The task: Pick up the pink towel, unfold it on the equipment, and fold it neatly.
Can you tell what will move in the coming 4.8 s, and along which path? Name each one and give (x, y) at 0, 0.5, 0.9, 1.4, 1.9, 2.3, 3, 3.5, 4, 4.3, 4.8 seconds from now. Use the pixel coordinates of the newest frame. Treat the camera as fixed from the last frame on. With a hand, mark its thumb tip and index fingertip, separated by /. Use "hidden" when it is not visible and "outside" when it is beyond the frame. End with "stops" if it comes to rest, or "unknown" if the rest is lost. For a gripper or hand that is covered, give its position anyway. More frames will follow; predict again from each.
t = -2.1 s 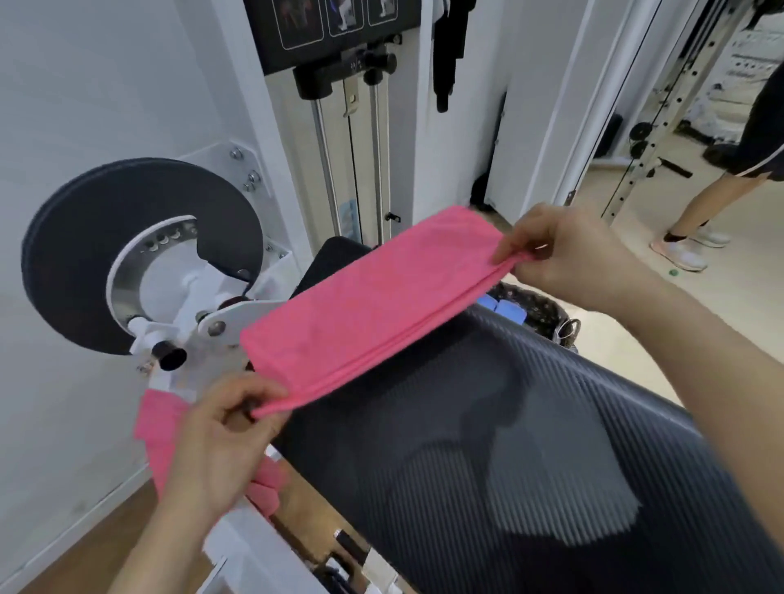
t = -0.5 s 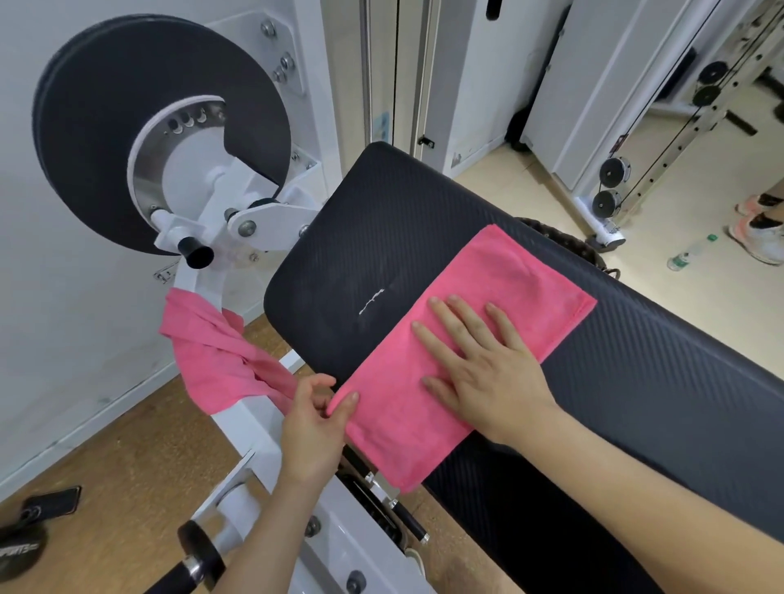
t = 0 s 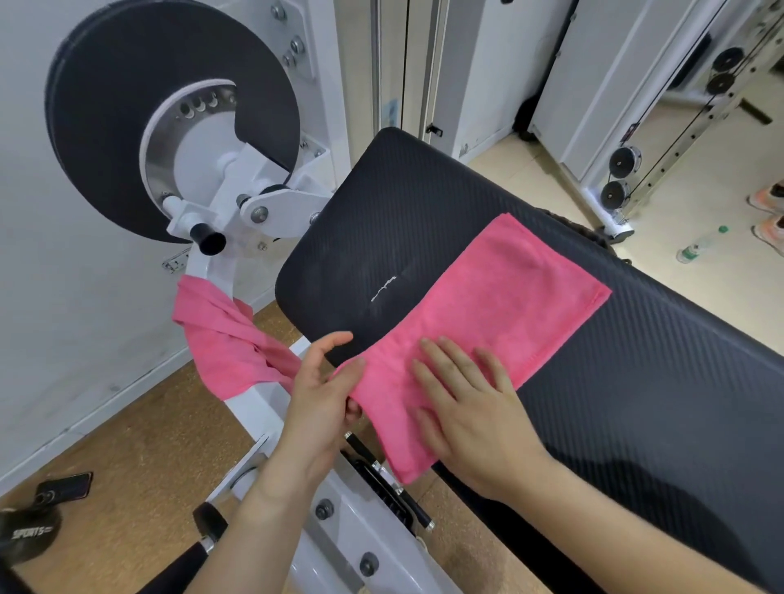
pink towel: (472, 337) (488, 315) (494, 308) (504, 302) (507, 302) (518, 307) (513, 300) (515, 335) (599, 509) (601, 512) (595, 507)
left hand: (363, 362)/(357, 340) (386, 375)/(403, 341) (463, 256)/(465, 257) (507, 220)/(506, 228) (518, 215)/(496, 224) (523, 290)/(523, 256) (451, 347)/(473, 328) (489, 381)/(489, 369) (591, 566)/(582, 544) (609, 583)/(592, 546) (542, 507)/(556, 494)
right hand: (417, 406)/(417, 363) (444, 383)/(433, 334) (490, 334)/(492, 312) (568, 283)/(564, 258) (580, 274)/(571, 296) (586, 282)/(576, 285) (526, 354)/(537, 309) (518, 447)/(538, 354) outside/(648, 527) outside (644, 504)/(651, 507)

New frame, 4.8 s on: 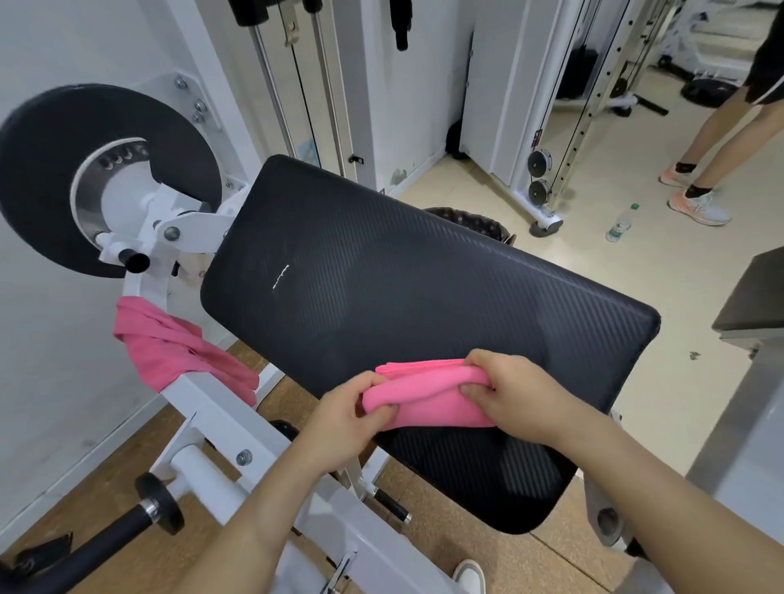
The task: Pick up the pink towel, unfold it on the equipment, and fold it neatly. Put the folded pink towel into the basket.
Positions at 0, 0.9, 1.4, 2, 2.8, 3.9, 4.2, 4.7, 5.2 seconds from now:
pink towel: (429, 394) (436, 383) (429, 392) (420, 358) (420, 339) outside outside outside outside
left hand: (395, 405)/(402, 392) (425, 426)/(420, 378) (411, 383)/(421, 387) (437, 413)/(434, 373) (420, 410)/(425, 365) outside outside outside outside
right hand: (461, 383)/(464, 383) (463, 424)/(479, 381) (432, 355)/(444, 335) (429, 338)/(427, 328) (418, 335)/(427, 316) outside outside outside outside

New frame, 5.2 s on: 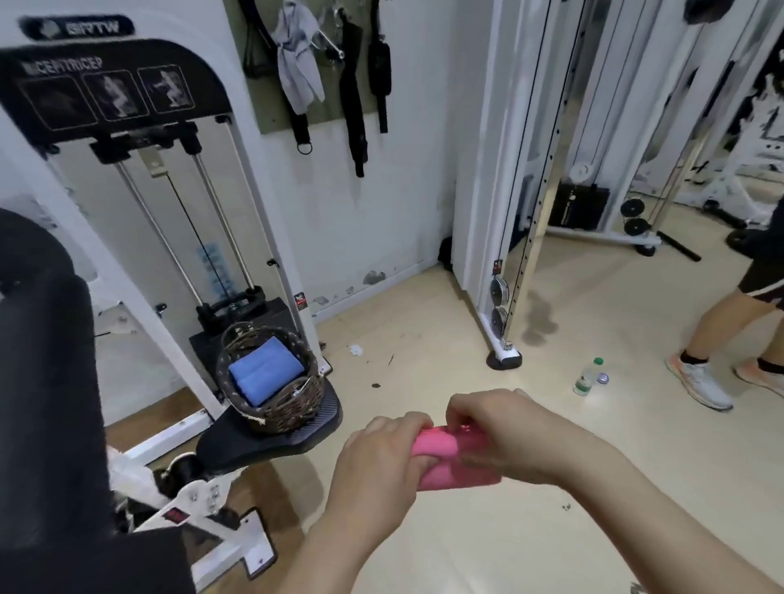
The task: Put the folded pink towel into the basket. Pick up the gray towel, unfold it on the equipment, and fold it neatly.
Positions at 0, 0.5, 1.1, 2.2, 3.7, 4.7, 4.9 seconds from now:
pink towel: (450, 457) (332, 346) (272, 367) (286, 388) hidden hidden hidden
gray towel: (298, 55) (298, 55) (298, 55) (298, 55) (298, 55) (304, 48) (307, 42)
left hand: (437, 446)/(437, 416) (331, 343)/(328, 337) (256, 372)/(254, 364) (278, 383)/(268, 372) (353, 107)/(355, 112) (300, 5)/(308, 9) outside
right hand: (459, 453)/(457, 434) (356, 327)/(346, 325) (288, 346)/(277, 345) (276, 358)/(274, 362) (383, 99)/(375, 92) (312, 9)/(307, 0) (316, 13)/(312, 4)

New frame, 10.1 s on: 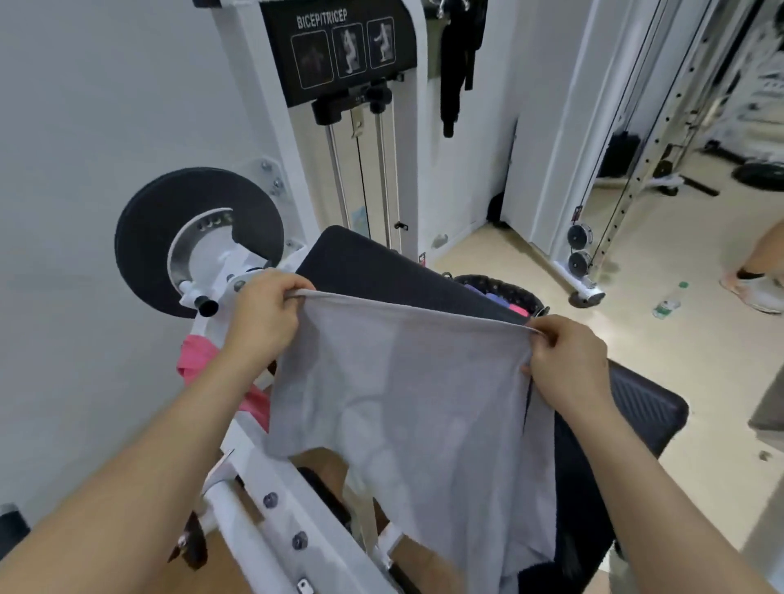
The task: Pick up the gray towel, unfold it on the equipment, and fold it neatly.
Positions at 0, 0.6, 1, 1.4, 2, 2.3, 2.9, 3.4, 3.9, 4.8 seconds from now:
gray towel: (416, 423) (402, 388) (380, 377) (370, 343) (350, 328) (357, 331) (365, 349) (377, 365) (404, 374) (436, 378)
left hand: (289, 298)/(315, 294) (347, 354)/(346, 324) (301, 363)/(290, 359) (266, 331)/(262, 323) (316, 319)/(306, 291) (344, 314)/(322, 273) (454, 478)/(458, 472) (492, 479)/(478, 477) (551, 511)/(530, 469) (577, 551)/(576, 501)
right hand: (542, 337)/(518, 328) (408, 300)/(401, 276) (377, 269)/(373, 270) (354, 243)/(369, 245) (342, 224)/(346, 220) (364, 248)/(358, 226) (459, 452)/(485, 419) (475, 419)/(488, 421) (556, 359)/(541, 345) (593, 339)/(609, 341)

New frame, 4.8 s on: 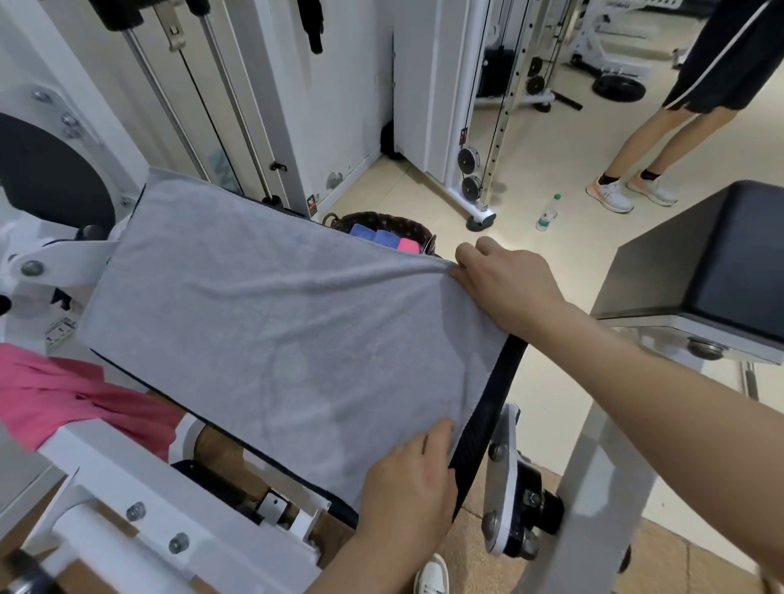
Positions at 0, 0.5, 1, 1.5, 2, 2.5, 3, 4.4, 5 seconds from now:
gray towel: (300, 337) (299, 333) (289, 331) (247, 343) (196, 310) (194, 291) (202, 292) (160, 379) (250, 335)
left hand: (457, 471)/(455, 425) (442, 456)/(440, 457) (429, 471)/(417, 448) (257, 435)/(258, 438) (88, 371)/(98, 360) (64, 332)/(69, 331) (95, 333)/(83, 334) (49, 197)/(47, 194) (207, 200)/(203, 193)
right hand: (457, 263)/(473, 262) (471, 285)/(459, 271) (483, 364)/(467, 334) (377, 236)/(368, 239) (192, 162)/(208, 180) (146, 157)/(156, 169) (166, 169)/(160, 169) (312, 289)/(299, 272) (372, 258)/(360, 256)

